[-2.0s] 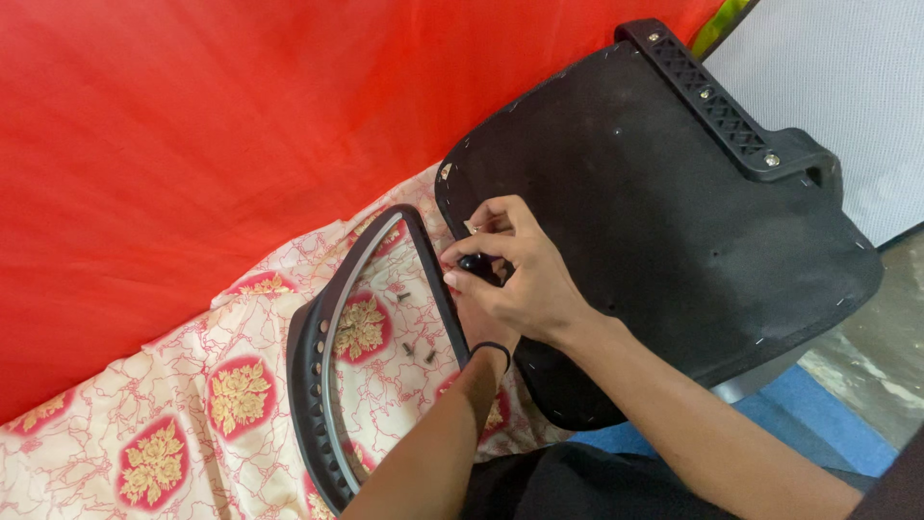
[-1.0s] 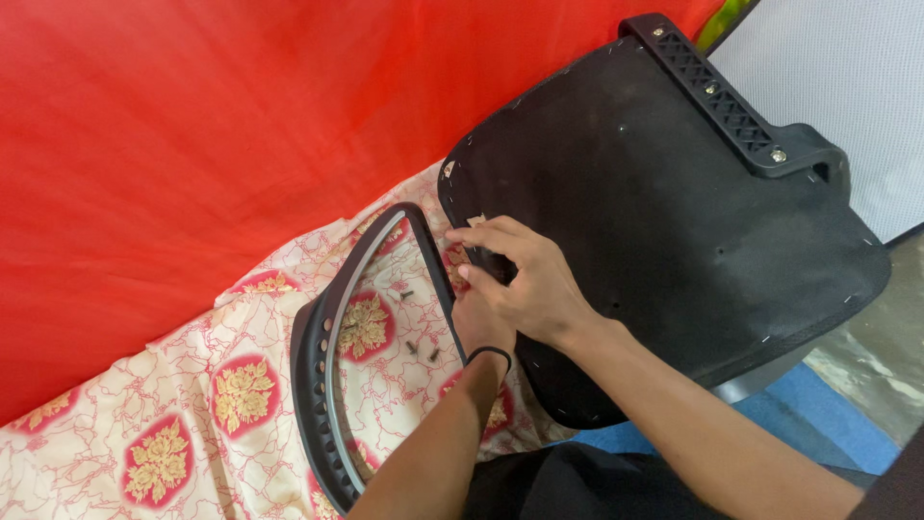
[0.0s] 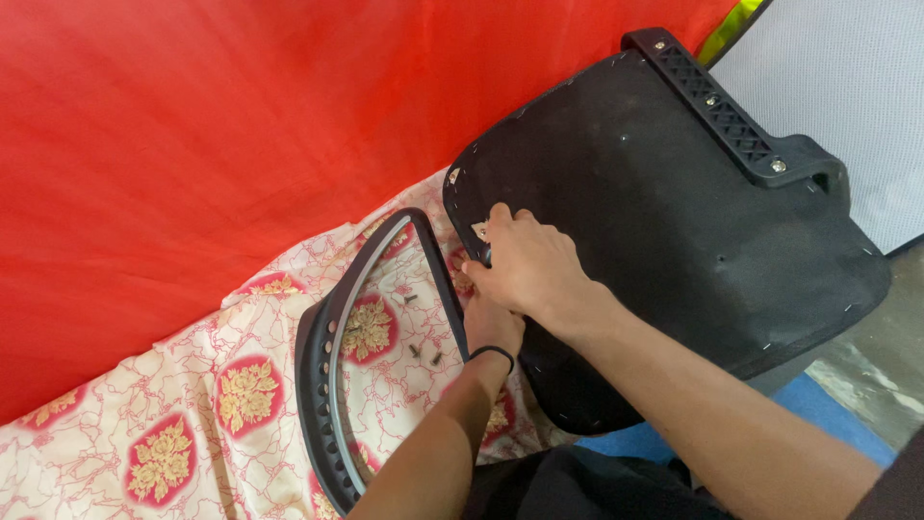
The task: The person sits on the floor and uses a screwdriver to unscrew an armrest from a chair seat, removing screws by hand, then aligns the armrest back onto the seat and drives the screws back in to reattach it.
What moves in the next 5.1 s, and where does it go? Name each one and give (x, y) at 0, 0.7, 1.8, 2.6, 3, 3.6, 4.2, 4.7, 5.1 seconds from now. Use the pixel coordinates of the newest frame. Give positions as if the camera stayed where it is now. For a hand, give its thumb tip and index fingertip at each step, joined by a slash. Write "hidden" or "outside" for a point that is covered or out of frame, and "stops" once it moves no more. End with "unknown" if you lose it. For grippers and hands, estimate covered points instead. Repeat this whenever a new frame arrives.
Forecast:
right hand: (471, 268)/(501, 232) (472, 263)/(470, 231) (488, 255)/(482, 227) (482, 265)/(474, 239) (472, 276)/(464, 252) (481, 282)/(462, 255) (470, 272)/(468, 251) (458, 285)/(458, 261) (464, 278)/(466, 255)

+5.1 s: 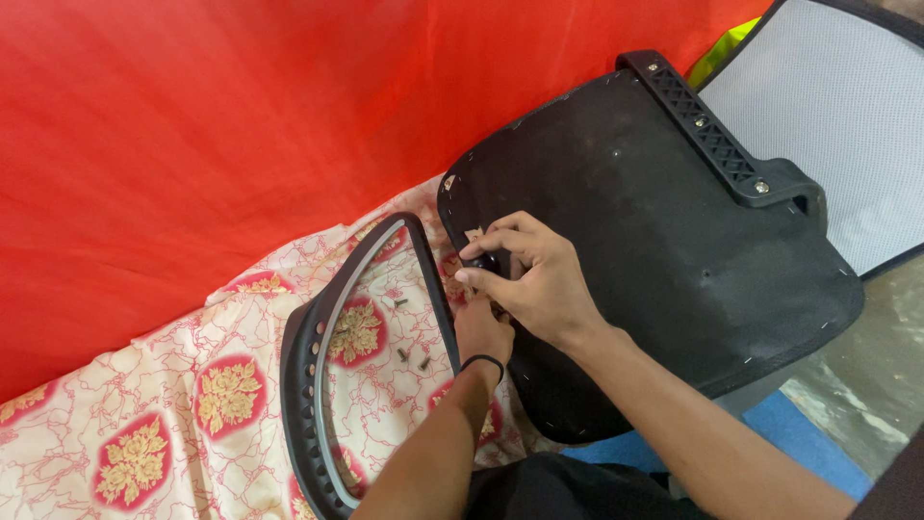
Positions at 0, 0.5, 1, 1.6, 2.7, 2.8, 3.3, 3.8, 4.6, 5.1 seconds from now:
black-handled screwdriver: (482, 263) (496, 259) (498, 262) (484, 268) (466, 266) (464, 271) (502, 239) (566, 231) (562, 231) (553, 228)
left hand: (506, 311)/(500, 295) (511, 315)/(498, 294) (513, 315)/(497, 290) (510, 315)/(498, 300) (509, 309)/(500, 304) (507, 308)/(498, 303) (514, 307)/(501, 301) (513, 306)/(509, 301) (518, 312)/(515, 309) (401, 330)/(384, 321)
right hand: (465, 277)/(467, 255) (486, 254)/(475, 241) (501, 242)/(487, 234) (473, 282)/(468, 264) (457, 277)/(438, 261) (458, 287)/(438, 270) (497, 253)/(487, 218) (554, 240)/(558, 207) (549, 240)/(554, 205) (539, 237)/(544, 203)

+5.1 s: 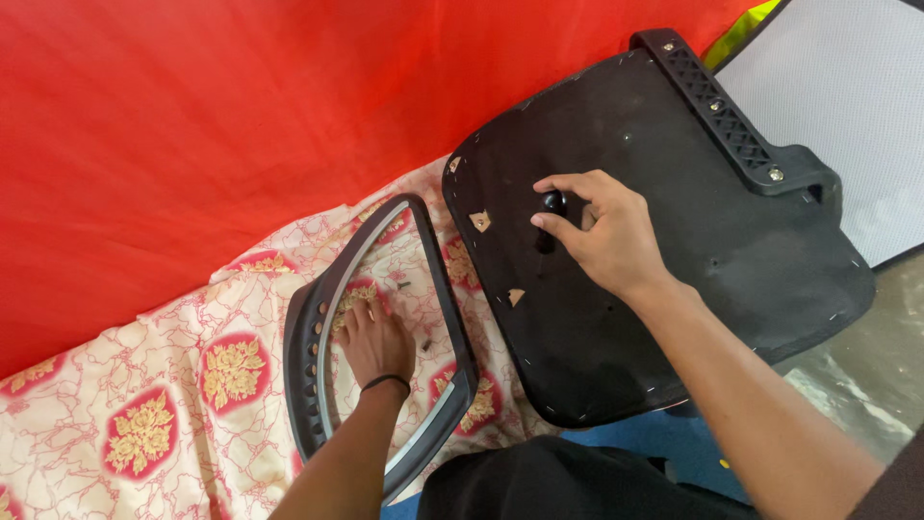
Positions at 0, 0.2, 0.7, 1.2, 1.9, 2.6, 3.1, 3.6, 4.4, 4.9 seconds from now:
black-handled screwdriver: (552, 212) (554, 215) (556, 193) (513, 162) (498, 160) (484, 151) (476, 156) (477, 160) (465, 166) (467, 164)
left hand: (397, 315)/(379, 306) (426, 299)/(406, 292) (514, 263)/(474, 224) (493, 246)/(478, 225) (484, 228)/(481, 220) stops
right hand: (537, 222)/(542, 187) (533, 223)/(547, 187) (536, 205)/(546, 175) (505, 172)/(509, 141) (486, 171)/(488, 135) (471, 165)/(471, 130) (468, 169)/(465, 141) (469, 172)/(458, 139) (457, 172)/(446, 152) (452, 167)/(446, 149)

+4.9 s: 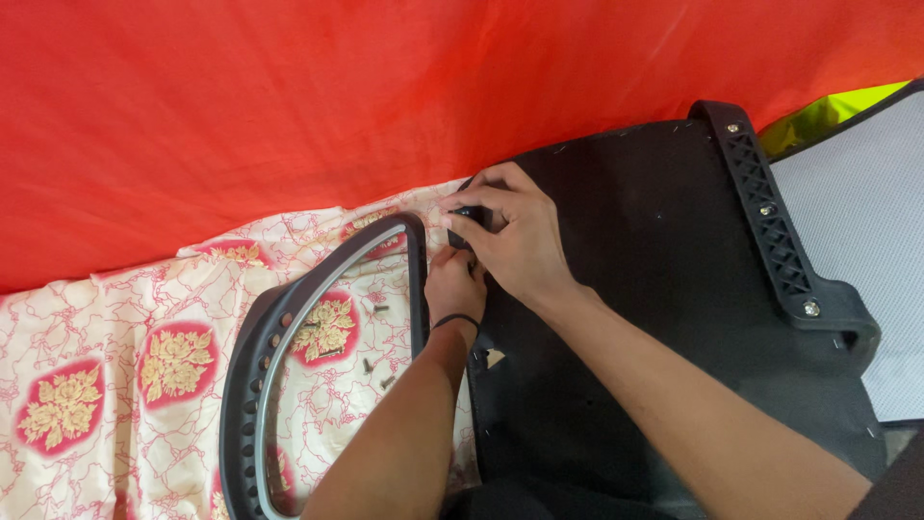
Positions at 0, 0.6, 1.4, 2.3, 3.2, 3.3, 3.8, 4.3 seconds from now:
black-handled screwdriver: (468, 221) (463, 220) (453, 220) (449, 215) (447, 224) (448, 220) (449, 212) (451, 210)
right hand: (451, 220)/(448, 199) (454, 218)/(441, 202) (445, 216)/(429, 204) (437, 224)/(435, 206) (429, 233)/(431, 217) (438, 223)/(423, 209) (425, 219)/(429, 194) (433, 220)/(439, 201)

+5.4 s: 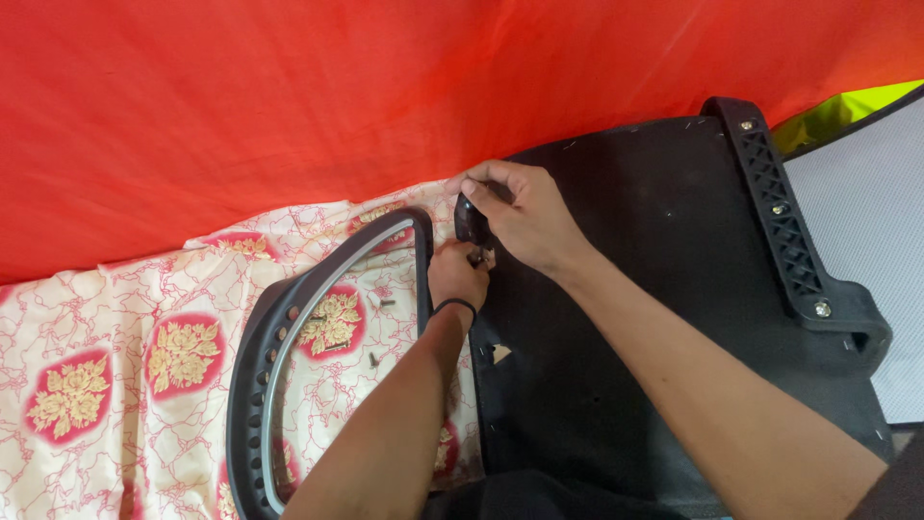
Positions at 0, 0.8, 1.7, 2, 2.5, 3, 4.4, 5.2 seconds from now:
black-handled screwdriver: (476, 209) (473, 200) (484, 198) (492, 198) (481, 205) (476, 201) (479, 196) (475, 207)
left hand: (487, 261)/(478, 257) (493, 248)/(484, 247) (490, 247)/(486, 229) (500, 248)/(487, 244) (484, 262)/(480, 247) (487, 259)/(475, 243) (500, 246)/(482, 253) (495, 247)/(489, 241)
right hand: (465, 185)/(454, 192) (452, 206)/(452, 185) (474, 206)/(465, 176) (469, 200)/(465, 172) (482, 198)/(469, 187) (463, 214)/(464, 196) (466, 204)/(468, 176) (473, 201)/(460, 189)

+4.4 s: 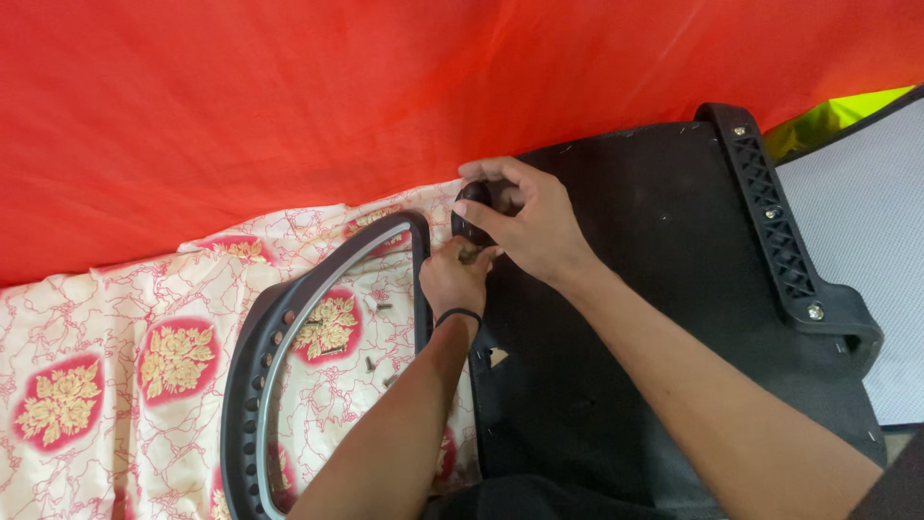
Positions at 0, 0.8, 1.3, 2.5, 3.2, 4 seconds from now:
left hand: (496, 251)/(477, 258) (490, 252)/(484, 247) (487, 247)/(483, 245) (479, 259)/(477, 252) (487, 252)/(480, 244) (478, 258)/(475, 251)
right hand: (463, 210)/(465, 182) (470, 207)/(457, 195) (479, 205)/(466, 178) (448, 228)/(448, 200) (447, 221)/(433, 202) (446, 224)/(446, 193)

